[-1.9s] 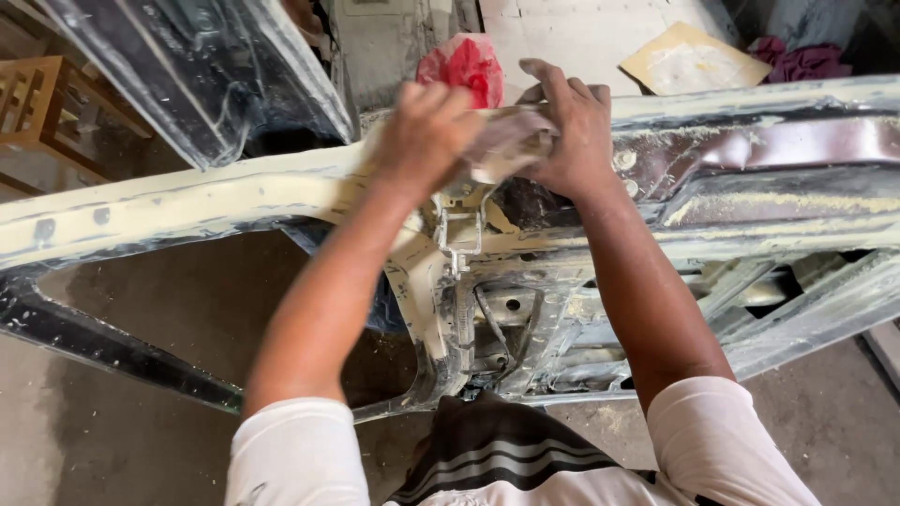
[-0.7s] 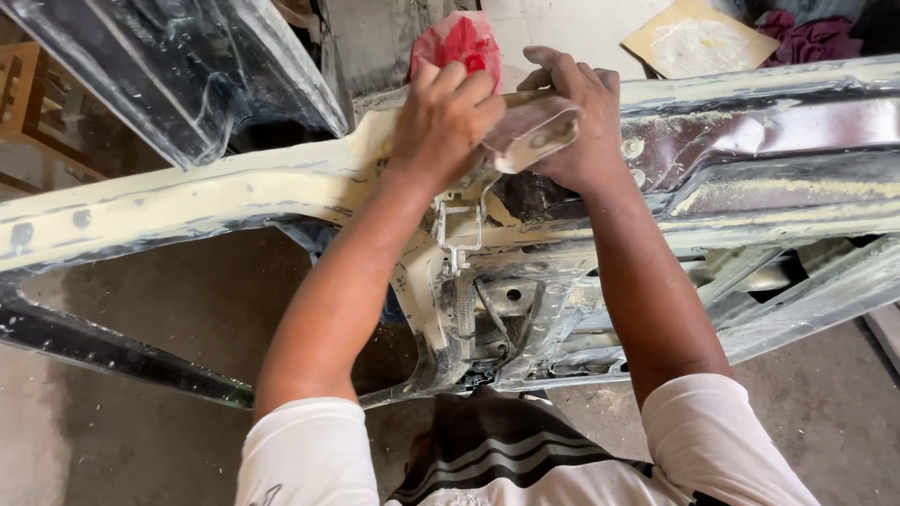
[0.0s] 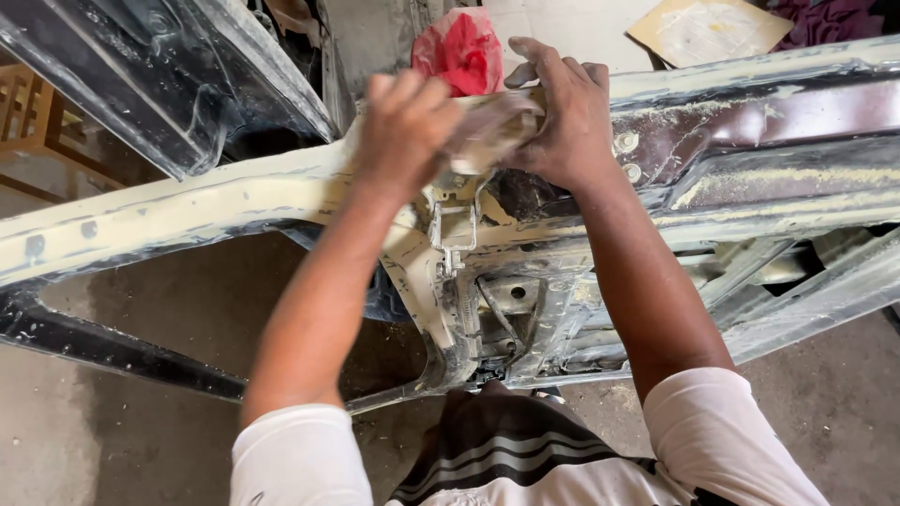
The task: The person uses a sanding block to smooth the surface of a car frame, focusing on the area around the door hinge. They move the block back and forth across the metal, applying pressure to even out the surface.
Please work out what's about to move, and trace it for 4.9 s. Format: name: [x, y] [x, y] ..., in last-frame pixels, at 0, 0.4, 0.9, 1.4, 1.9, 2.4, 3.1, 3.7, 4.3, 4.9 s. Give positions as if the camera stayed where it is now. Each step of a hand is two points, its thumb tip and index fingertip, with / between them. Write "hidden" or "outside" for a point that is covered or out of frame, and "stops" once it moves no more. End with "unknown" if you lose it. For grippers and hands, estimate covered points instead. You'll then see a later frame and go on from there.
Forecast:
folded maroon sandpaper: [492, 132] [488, 133] [520, 128] [480, 136] [445, 143] [456, 139] [490, 131] [463, 138] [535, 129] [492, 120]
left hand: [454, 113]/[449, 116] [455, 116]/[446, 114] [484, 107]/[475, 112] [449, 119]/[436, 119] [424, 121]/[410, 126] [445, 129]/[425, 127] [462, 111]/[453, 113] [441, 119]/[426, 121] [486, 104]/[479, 105] [467, 123]/[464, 109]
right hand: [489, 159]/[515, 44] [492, 158]/[517, 49] [487, 155]/[521, 45] [488, 157]/[525, 40] [496, 152]/[542, 34] [624, 93]/[567, 29] [634, 81]/[582, 25] [616, 85]/[569, 27] [622, 92]/[570, 30] [661, 98]/[621, 16]

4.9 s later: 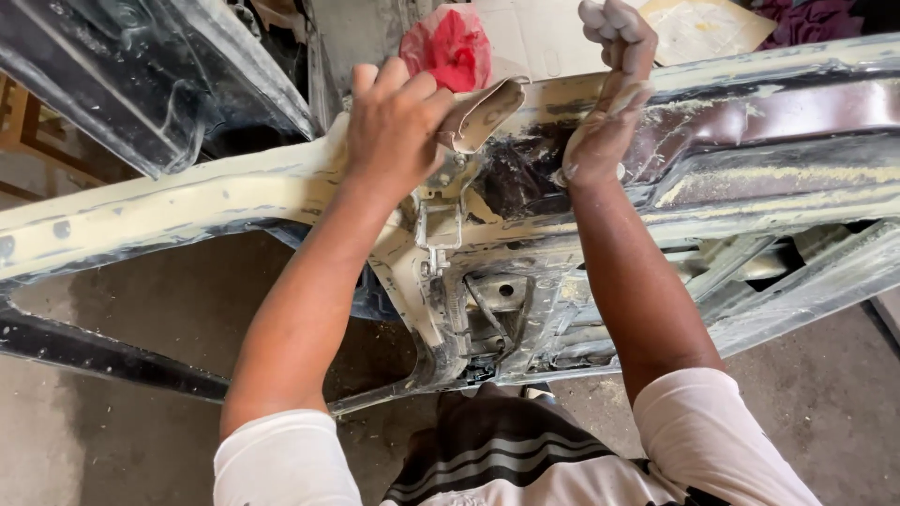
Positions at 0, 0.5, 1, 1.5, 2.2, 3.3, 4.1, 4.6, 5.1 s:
folded maroon sandpaper: [482, 114] [517, 113] [417, 73] [457, 105] [441, 93] [422, 85] [502, 58] [428, 70] [413, 82]
left hand: [457, 117]/[454, 102] [470, 102]/[468, 99] [400, 90]/[379, 99] [361, 116]/[352, 69] [258, 119]/[192, 83] [277, 120]/[203, 83] [278, 117]/[207, 84] [282, 114]/[201, 85] [288, 117]/[212, 83]
right hand: [654, 94]/[614, 9] [641, 92]/[598, 16] [525, 88]/outside [457, 110]/[464, 104] [443, 99]/[460, 79] [422, 110]/[437, 65] [481, 90]/[489, 53] [423, 94]/[438, 54] [421, 91]/[422, 63]

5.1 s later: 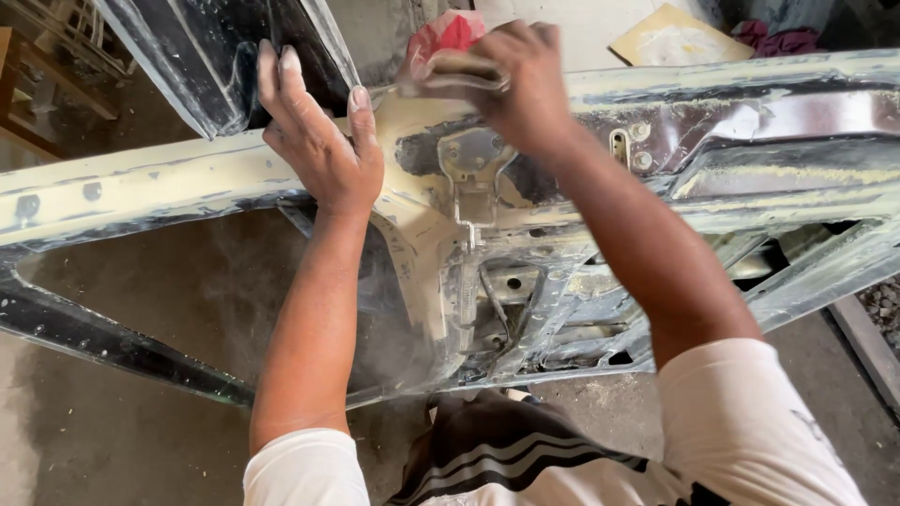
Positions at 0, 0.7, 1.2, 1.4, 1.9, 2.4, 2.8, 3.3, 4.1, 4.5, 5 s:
folded maroon sandpaper: [458, 76] [463, 65] [441, 79] [514, 72] [433, 115] [462, 100] [468, 96] [521, 97] [515, 101] [534, 64] [489, 40]
left hand: [352, 98]/[290, 60] [358, 101]/[292, 65] [362, 102]/[301, 69] [363, 95]/[292, 63] [360, 102]/[296, 69] [368, 138]/[315, 80] [413, 129]/[358, 64] [417, 134]/[368, 71] [421, 130]/[367, 77] [422, 127]/[363, 67] [499, 74]/[496, 37]
right hand: [464, 86]/[469, 59] [462, 87]/[472, 66] [463, 98]/[468, 57] [514, 93]/[523, 64] [460, 92]/[470, 88] [478, 81]/[488, 85] [478, 89]/[486, 87] [511, 76]/[526, 82] [504, 91]/[529, 88] [555, 40]/[551, 54] [524, 62]/[525, 17]

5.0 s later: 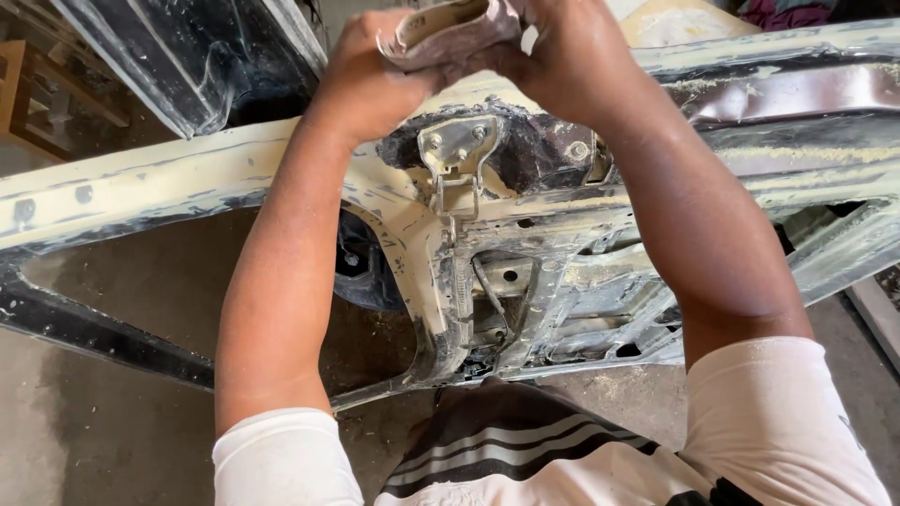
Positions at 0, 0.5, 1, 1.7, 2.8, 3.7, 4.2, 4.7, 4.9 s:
folded maroon sandpaper: [450, 32] [445, 84] [480, 75] [472, 52] [506, 53] [455, 64] [516, 53] [461, 80] [529, 55]
left hand: [463, 67]/[457, 28] [421, 91]/[421, 78] [464, 64]/[452, 76] [443, 63]/[442, 54] [454, 61]/[473, 61] [407, 63]/[427, 74] [463, 53]/[474, 64] [423, 87]/[430, 86] [469, 66]/[475, 71]
right hand: [489, 53]/[484, 6] [504, 102]/[531, 71] [488, 107]/[533, 76] [490, 112]/[539, 70] [491, 116]/[536, 76] [489, 119]/[536, 76] [496, 118]/[535, 66] [495, 117]/[538, 73] [494, 115]/[538, 62]

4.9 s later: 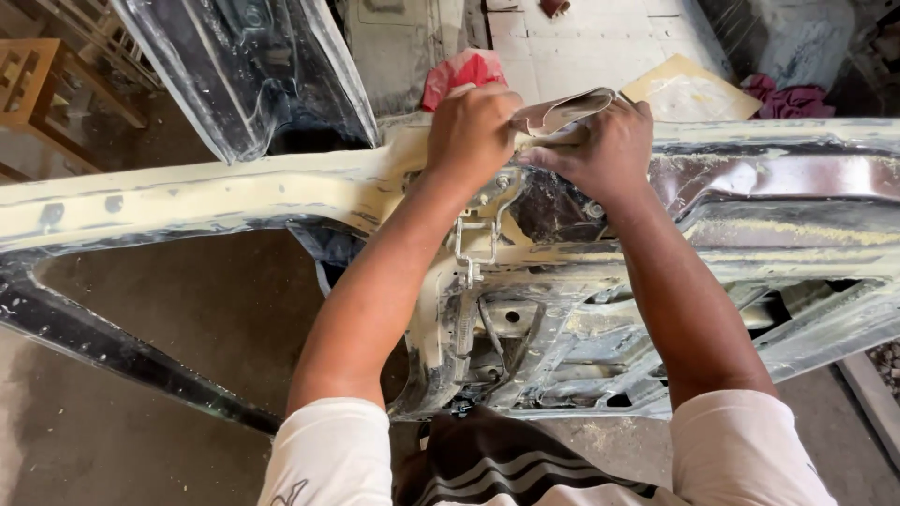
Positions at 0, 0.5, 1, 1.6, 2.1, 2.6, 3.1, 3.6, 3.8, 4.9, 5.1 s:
folded maroon sandpaper: [561, 112] [502, 124] [551, 125] [498, 131] [558, 136] [538, 131] [520, 104] [547, 123] [501, 158] [520, 129] [526, 126]
left hand: [503, 115]/[509, 120] [469, 127]/[472, 127] [492, 110]/[508, 119] [460, 138]/[468, 137] [496, 127]/[506, 130] [483, 121]/[500, 117] [480, 106]/[483, 117] [492, 114]/[501, 119] [488, 138]/[477, 122] [471, 127]/[485, 110] [478, 128]/[491, 117]
right hand: [520, 161]/[566, 118] [523, 165]/[567, 127] [523, 165]/[568, 129] [528, 172]/[574, 136] [530, 159]/[573, 125] [528, 165]/[574, 123] [530, 165]/[578, 135] [527, 162]/[571, 125] [543, 161]/[574, 136] [528, 164]/[572, 133] [525, 164]/[561, 125]

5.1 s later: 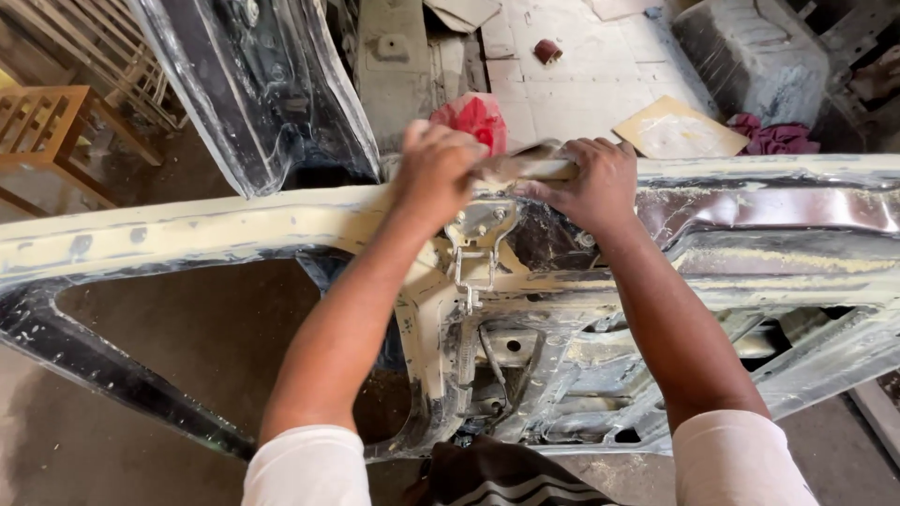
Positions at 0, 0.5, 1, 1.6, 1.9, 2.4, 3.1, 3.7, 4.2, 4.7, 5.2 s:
folded maroon sandpaper: [516, 164] [518, 156] [538, 143] [470, 151] [427, 146] [480, 150] [431, 151] [489, 150] [440, 150] [452, 137] [501, 153]
left hand: [472, 166]/[484, 156] [474, 156]/[486, 151] [509, 166]/[490, 158] [364, 145]/[300, 112] [368, 145]/[302, 106] [370, 149]/[304, 108] [372, 156]/[306, 111] stops
right hand: [516, 199]/[549, 164] [518, 196]/[558, 169] [519, 167]/[528, 117] [471, 169]/[474, 151] [438, 165]/[446, 149] [477, 170]/[483, 147] [450, 175]/[454, 151] [477, 177]/[490, 150] [452, 186]/[466, 159] [470, 177]/[475, 150] [491, 178]/[506, 146]

